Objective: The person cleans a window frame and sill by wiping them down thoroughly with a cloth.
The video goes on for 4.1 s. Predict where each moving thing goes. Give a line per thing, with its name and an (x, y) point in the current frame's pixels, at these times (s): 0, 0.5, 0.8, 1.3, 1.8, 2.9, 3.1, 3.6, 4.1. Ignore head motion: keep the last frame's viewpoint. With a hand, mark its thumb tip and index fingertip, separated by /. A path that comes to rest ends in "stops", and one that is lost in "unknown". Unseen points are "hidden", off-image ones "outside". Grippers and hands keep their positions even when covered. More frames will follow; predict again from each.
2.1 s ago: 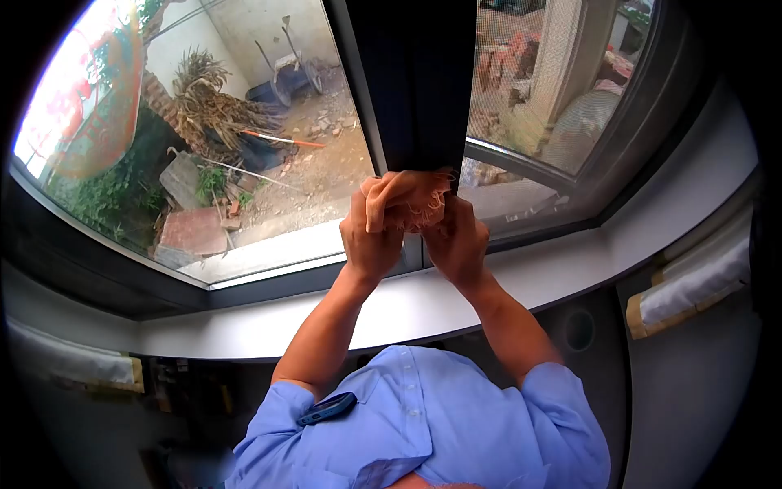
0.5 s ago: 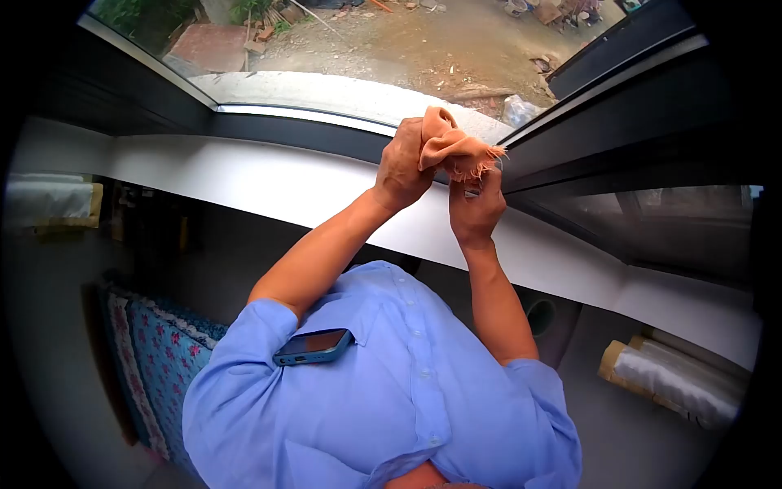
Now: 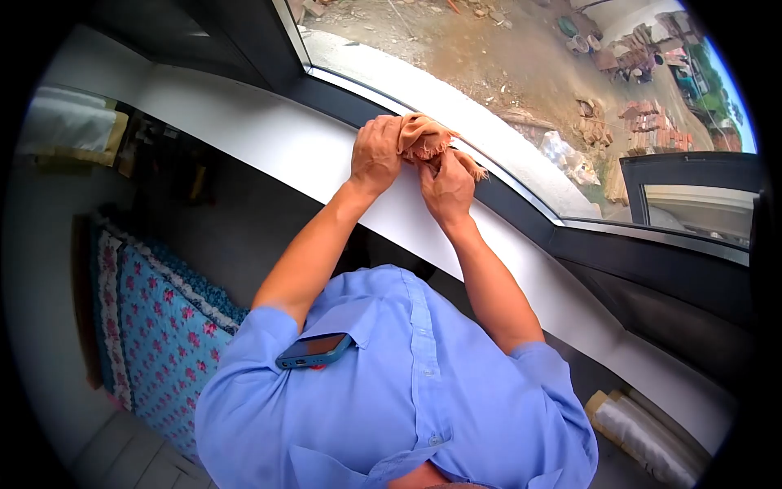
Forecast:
orange frayed cloth: (430, 142) (376, 103) (509, 196) (493, 188) (334, 92) (673, 296) (669, 281) (689, 318) (683, 286)
left hand: (390, 125)/(392, 113) (356, 113)/(352, 102) (500, 204)/(497, 190) (469, 170)/(474, 155) (314, 89)/(308, 81) (660, 288)/(681, 279) (643, 284)/(656, 276) (694, 295)/(717, 302) (659, 283)/(682, 286)
right hand: (412, 155)/(425, 140) (385, 144)/(396, 118) (512, 217)/(527, 205) (487, 199)/(498, 191) (341, 118)/(349, 100) (669, 316)/(679, 323) (655, 309)/(665, 316) (701, 321)/(708, 326) (671, 306)/(682, 313)

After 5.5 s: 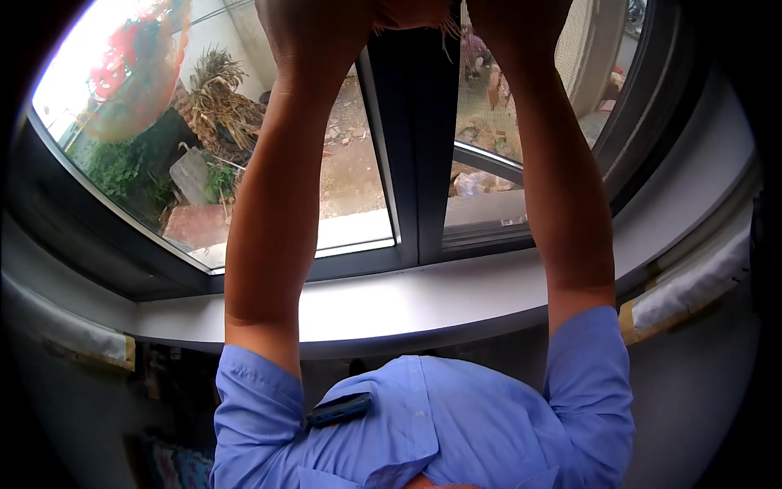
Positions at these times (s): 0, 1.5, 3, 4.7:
orange frayed cloth: (413, 13) (248, 272) (124, 257) (27, 175)
left hand: outside (234, 277)/(230, 269) (119, 251)/(111, 250) unknown
right hand: outside (254, 281)/(255, 269) (126, 247)/(132, 243) unknown

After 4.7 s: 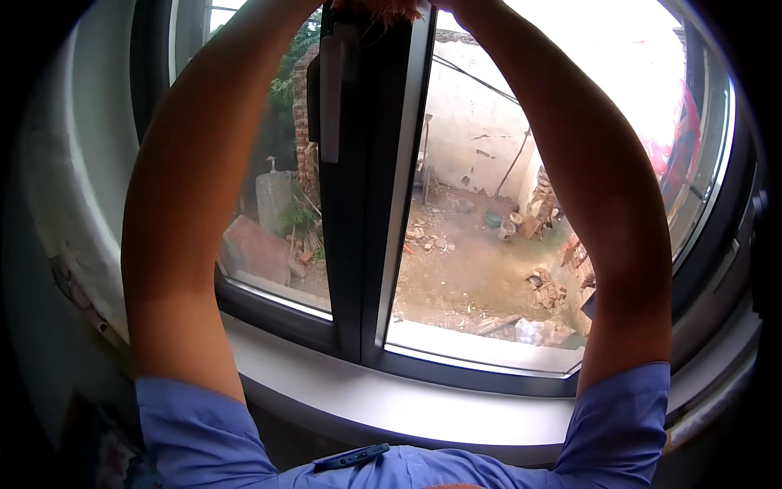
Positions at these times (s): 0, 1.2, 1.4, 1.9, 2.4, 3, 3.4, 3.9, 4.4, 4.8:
orange frayed cloth: (385, 9) (418, 346) (474, 351) (499, 370) (429, 363) (504, 376) (455, 368) (529, 380) (504, 376) (402, 355)
left hand: outside (431, 332)/(409, 313) (460, 345)/(448, 328) (493, 365)/(488, 360) (417, 358)/(417, 349) (487, 377)/(489, 366) (431, 361)/(428, 353) (518, 386)/(527, 363) (489, 379)/(497, 369) (389, 362)/(391, 349)
right hand: outside (445, 352)/(462, 334) (495, 358)/(499, 352) (498, 379)/(503, 368) (435, 372)/(441, 365) (508, 379)/(514, 372) (472, 370)/(478, 366) (538, 378)/(542, 375) (509, 382)/(513, 375) (416, 367)/(418, 362)

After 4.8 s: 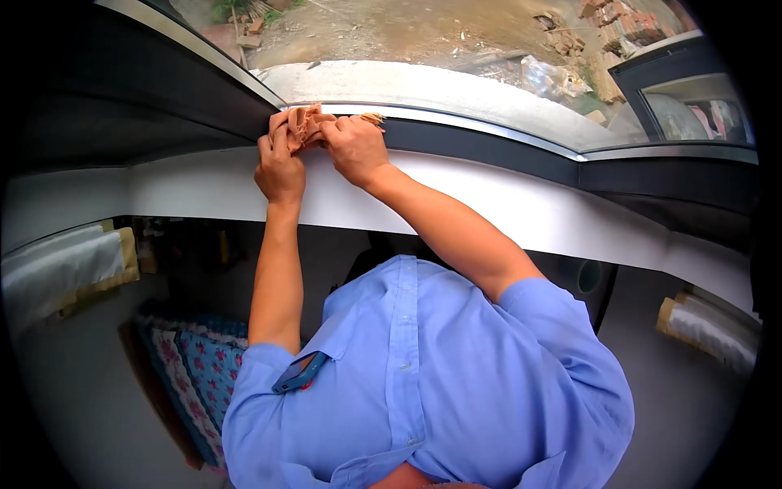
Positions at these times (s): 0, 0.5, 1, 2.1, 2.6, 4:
orange frayed cloth: (308, 125) (513, 154) (604, 190) (660, 200) (723, 202) (672, 190)
left hand: (293, 139)/(290, 121) (491, 166)/(503, 146) (597, 192)/(605, 181) (647, 198)/(665, 196) (702, 201)/(718, 199) (653, 204)/(670, 189)
right hand: (333, 137)/(333, 129) (527, 162)/(531, 153) (612, 206)/(625, 206) (661, 203)/(673, 209) (707, 225)/(724, 227) (670, 212)/(676, 214)

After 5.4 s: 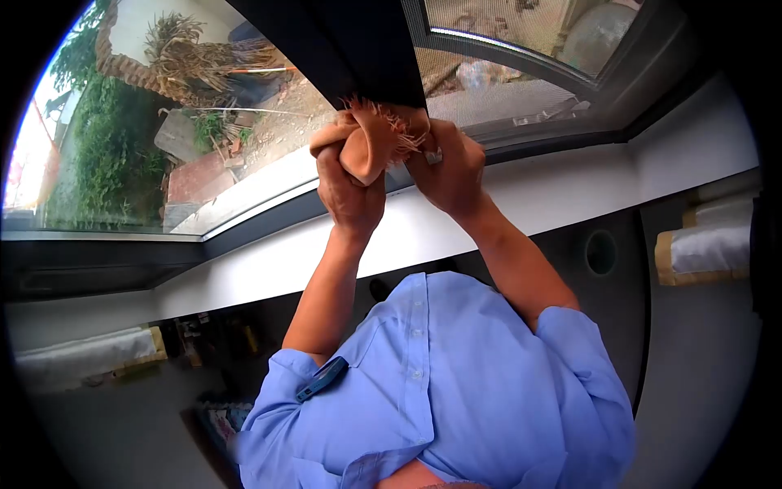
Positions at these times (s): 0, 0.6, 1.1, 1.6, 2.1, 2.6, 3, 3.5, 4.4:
orange frayed cloth: (374, 138) (360, 95) outside outside hidden outside (352, 124) (385, 159) (394, 140)
left hand: (386, 162)/(353, 141) (393, 124)/(340, 104) (370, 48)/(277, 4) unknown
right hand: (408, 150)/(423, 140) (390, 111)/(427, 76) outside unknown

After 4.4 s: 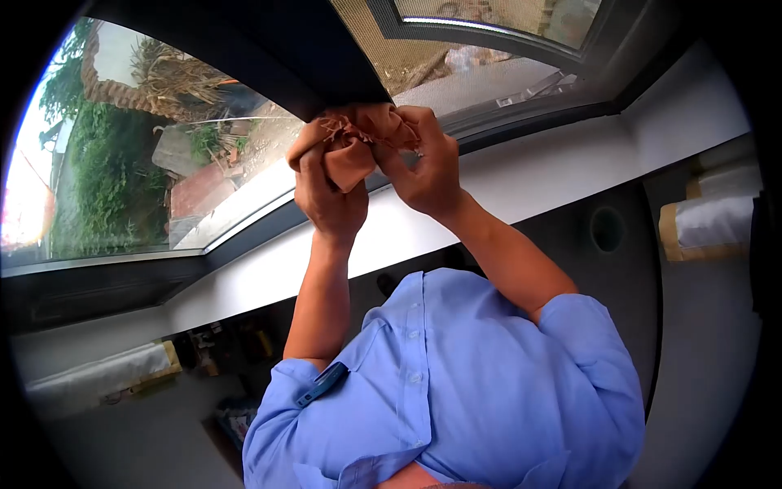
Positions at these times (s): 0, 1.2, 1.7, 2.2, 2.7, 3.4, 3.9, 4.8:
orange frayed cloth: (351, 139) (354, 165) (348, 144) (269, 80) hidden hidden (337, 131) (380, 177)
left hand: (345, 143)/(306, 125) (361, 164)/(333, 148) (358, 154)/(328, 139) (305, 109)/(253, 98) unknown
right hand: (356, 140)/(374, 101) (369, 148)/(385, 127) (370, 138)/(387, 118) (317, 92)/(345, 57) unknown

